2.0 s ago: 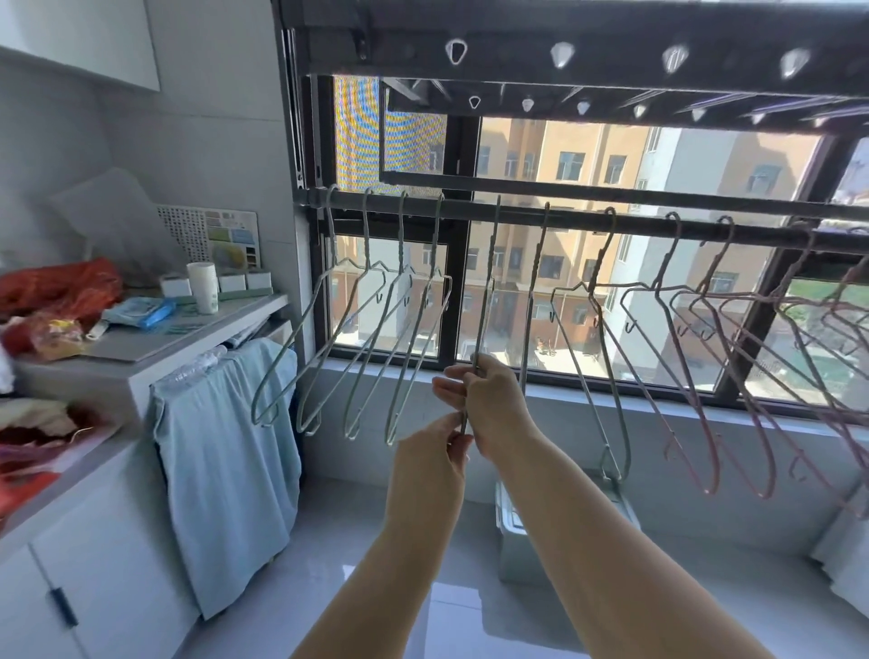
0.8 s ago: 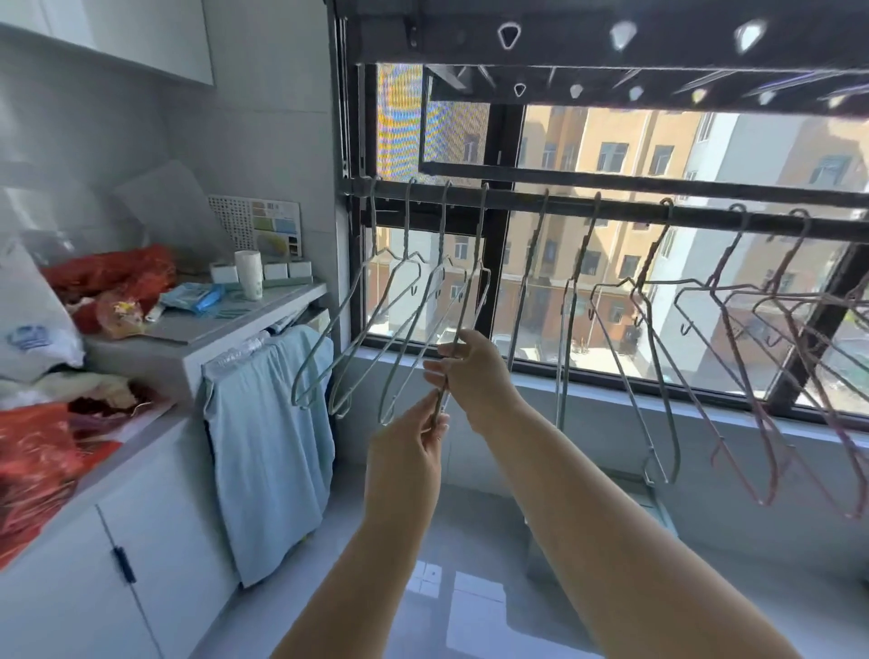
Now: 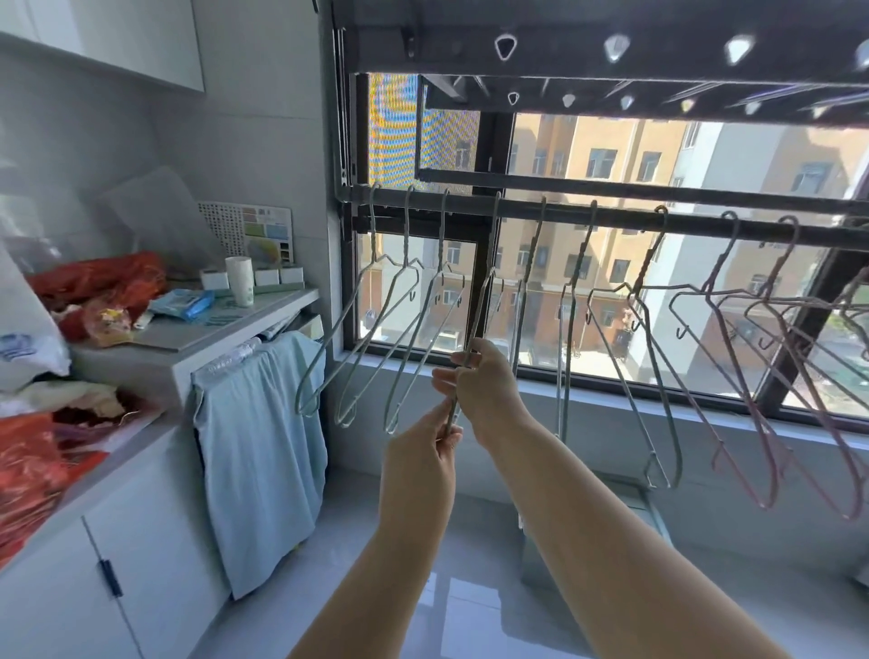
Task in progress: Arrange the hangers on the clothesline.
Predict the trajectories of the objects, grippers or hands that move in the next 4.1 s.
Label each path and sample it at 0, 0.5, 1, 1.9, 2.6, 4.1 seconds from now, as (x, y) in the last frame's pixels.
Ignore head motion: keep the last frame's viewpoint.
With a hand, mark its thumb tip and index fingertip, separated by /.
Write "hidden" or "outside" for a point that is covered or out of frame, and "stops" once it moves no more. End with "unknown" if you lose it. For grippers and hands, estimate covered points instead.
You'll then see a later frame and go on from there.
left hand: (457, 428)/(458, 388) (439, 434)/(412, 395) (386, 412)/(394, 392) (371, 408)/(358, 377) (362, 404)/(361, 368) (356, 410)/(361, 408)
right hand: (453, 378)/(456, 343) (439, 330)/(461, 284) (394, 363)/(394, 346) (390, 333)/(405, 294) (359, 362)/(369, 346) (363, 366)/(365, 351)

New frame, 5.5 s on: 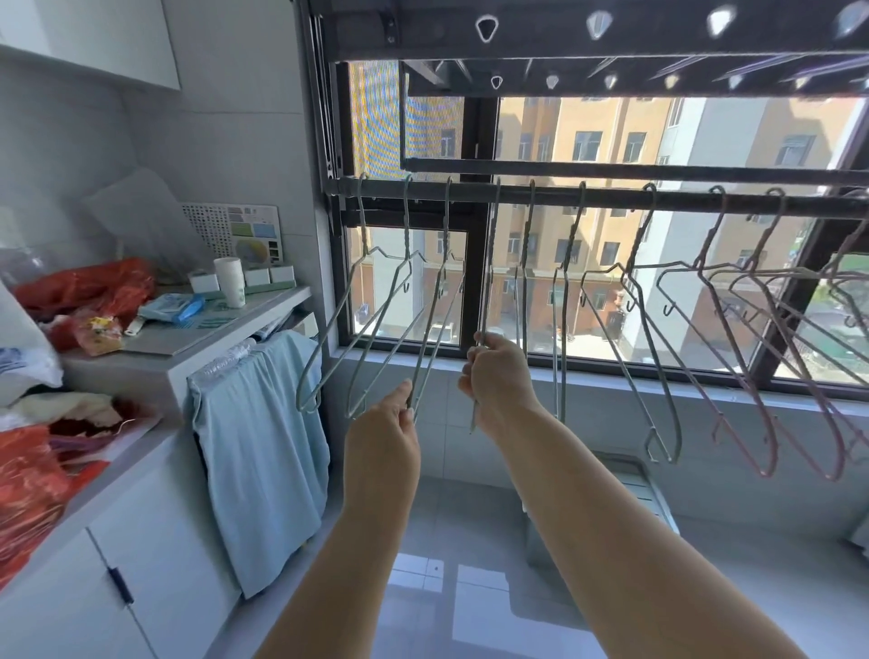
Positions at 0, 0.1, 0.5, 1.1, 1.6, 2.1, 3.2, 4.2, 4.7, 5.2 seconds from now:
green wire hanger: (523, 319) (523, 319) (523, 319) (507, 323) (524, 330) (536, 331) (537, 340) stops
green wire hanger: (482, 326) (484, 327) (482, 327) (492, 323) (493, 322) (493, 316) (466, 320) (495, 324) (479, 335) (479, 335)
green wire hanger: (561, 333) (561, 333) (561, 333) (561, 333) (561, 333) (561, 333) (563, 334) (602, 344) (581, 346) (581, 346)
left hand: (403, 406)/(403, 376) (405, 406)/(404, 376) (418, 405)/(409, 368) (496, 380)/(470, 349) (480, 366)/(469, 344) (463, 385)/(471, 335) (436, 388)/(444, 337) (478, 379)/(473, 340) (655, 404)/(652, 363) (648, 446)/(647, 399)
right hand: (479, 361)/(471, 336) (481, 361)/(474, 336) (471, 354)/(462, 339) (502, 358)/(500, 347) (521, 343)/(512, 330) (541, 348)/(527, 329) (560, 348)/(556, 337) (596, 347)/(589, 346) (639, 374)/(647, 339) (630, 387)/(631, 358)

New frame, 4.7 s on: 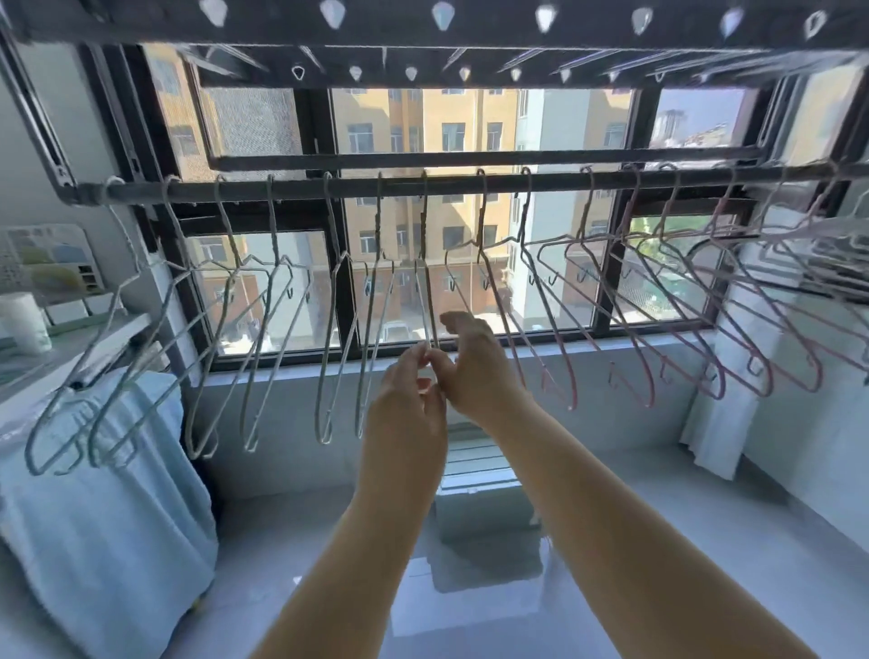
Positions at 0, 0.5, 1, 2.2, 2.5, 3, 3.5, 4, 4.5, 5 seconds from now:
green wire hanger: (426, 319) (429, 325) (448, 322) (448, 333) stops
pink wire hanger: (496, 312) (496, 312) (496, 312) (506, 321) (521, 317) stops
pink wire hanger: (538, 315) (538, 315) (538, 315) (538, 315) (538, 315) (538, 315) (557, 313) (561, 313) (556, 312) (573, 317)
left hand: (434, 378)/(429, 340) (447, 417)/(442, 373) (459, 411)/(460, 367) (539, 412)/(523, 374) (556, 411)/(542, 374) (581, 418)/(552, 379) (614, 399)/(595, 363) (602, 396)/(593, 371) (585, 407)/(567, 367) (656, 425)/(653, 380)
right hand: (429, 351)/(437, 316) (430, 365)/(434, 336) (447, 360)/(451, 329) (516, 381)/(513, 342) (529, 377)/(524, 343) (604, 343)/(602, 311) (576, 359)/(564, 346) (571, 360)/(555, 343) (566, 362)/(555, 352) (686, 366)/(688, 336)

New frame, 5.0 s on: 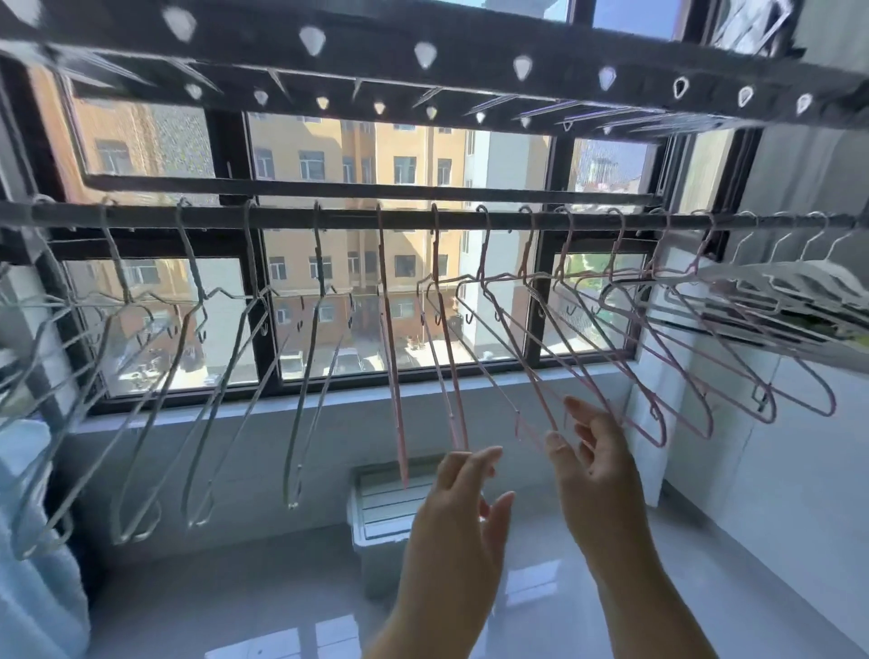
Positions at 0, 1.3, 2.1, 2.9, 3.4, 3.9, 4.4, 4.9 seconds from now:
left hand: (516, 496)/(512, 444) (544, 461)/(559, 438) (595, 492)/(568, 458) (585, 444)/(601, 444) (608, 429)/(594, 400) (603, 435)/(593, 406) (610, 455)/(585, 395) (673, 433)/(668, 400)
right hand: (550, 425)/(553, 391) (527, 406)/(509, 393) (620, 399)/(618, 362) (577, 402)/(550, 365) (583, 389)/(561, 360) (582, 393)/(565, 352) (634, 353)/(624, 318) (632, 387)/(620, 371)

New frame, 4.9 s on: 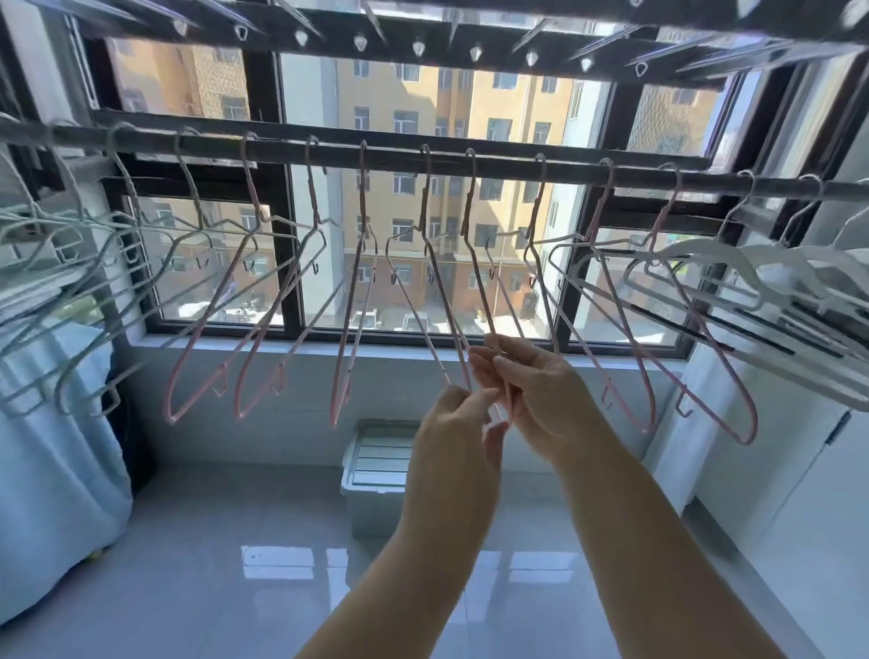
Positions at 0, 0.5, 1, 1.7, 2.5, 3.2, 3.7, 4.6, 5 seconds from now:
pink wire hanger: (482, 319) (508, 322) (522, 326) (487, 324) (505, 326) stops
pink wire hanger: (540, 312) (540, 312) (540, 312) (540, 312) (570, 325) (558, 330) stops
pink wire hanger: (604, 326) (604, 326) (604, 326) (604, 326) (604, 326) (604, 326) (609, 330) (624, 334) (619, 332)
pink wire hanger: (672, 340) (672, 340) (672, 340) (672, 340) (672, 340) (672, 340) (672, 340) (672, 340) (699, 341)
left hand: (505, 422)/(510, 383) (542, 420)/(533, 383) (551, 421)/(545, 391) (523, 427)/(507, 389) (595, 426)/(586, 418) (701, 476)/(663, 446) (655, 433)/(661, 410) (676, 447)/(674, 418) (751, 481)/(742, 454)
right hand: (490, 363)/(476, 342) (514, 361)/(496, 337) (523, 365)/(507, 340) (533, 349)/(533, 315) (574, 358)/(571, 335) (671, 355)/(666, 319) (636, 377)/(630, 347) (658, 380)/(651, 345) (746, 375)/(729, 362)

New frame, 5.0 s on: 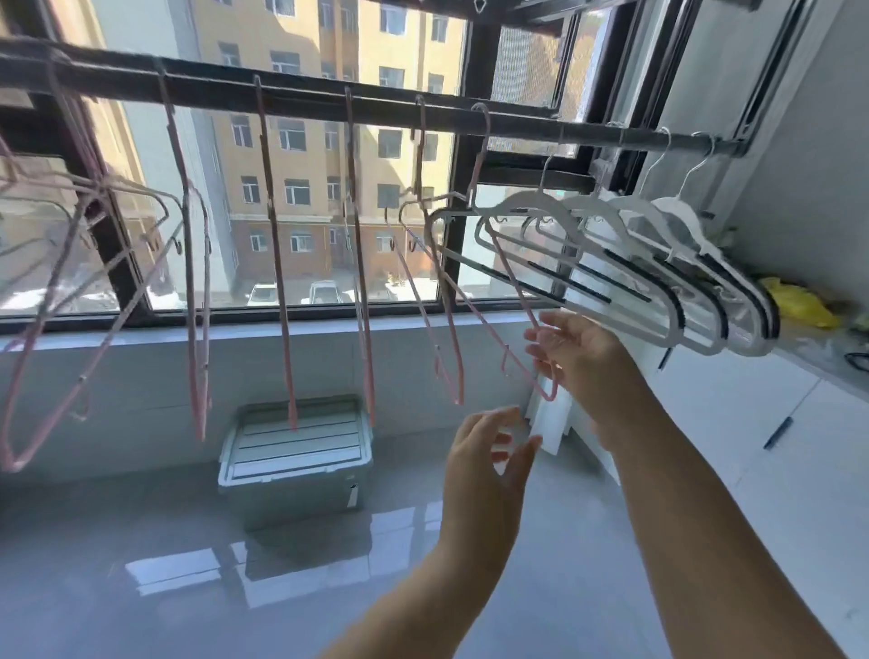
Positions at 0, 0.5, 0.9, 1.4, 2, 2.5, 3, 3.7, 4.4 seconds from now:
pink wire hanger: (500, 299) (560, 301) (586, 292) (613, 298) (668, 294) stops
white and black plastic hanger: (554, 258) (554, 258) (554, 258) (554, 258) (556, 265) (560, 265) (593, 268) (600, 267) (611, 275)
left hand: (541, 437)/(533, 412) (590, 392)/(607, 379) (590, 391)/(598, 378) (606, 406)/(595, 397) (659, 338)/(646, 304) (658, 338)/(658, 300) (679, 338)/(679, 306) (652, 348)/(631, 306) (657, 357)/(623, 308)
right hand: (540, 330)/(529, 318) (561, 329)/(555, 318) (562, 330)/(549, 315) (583, 335)/(561, 325) (650, 315)/(631, 308) (644, 317)/(622, 293) (667, 315)/(646, 288) (639, 306)/(620, 283) (704, 277)/(699, 243)

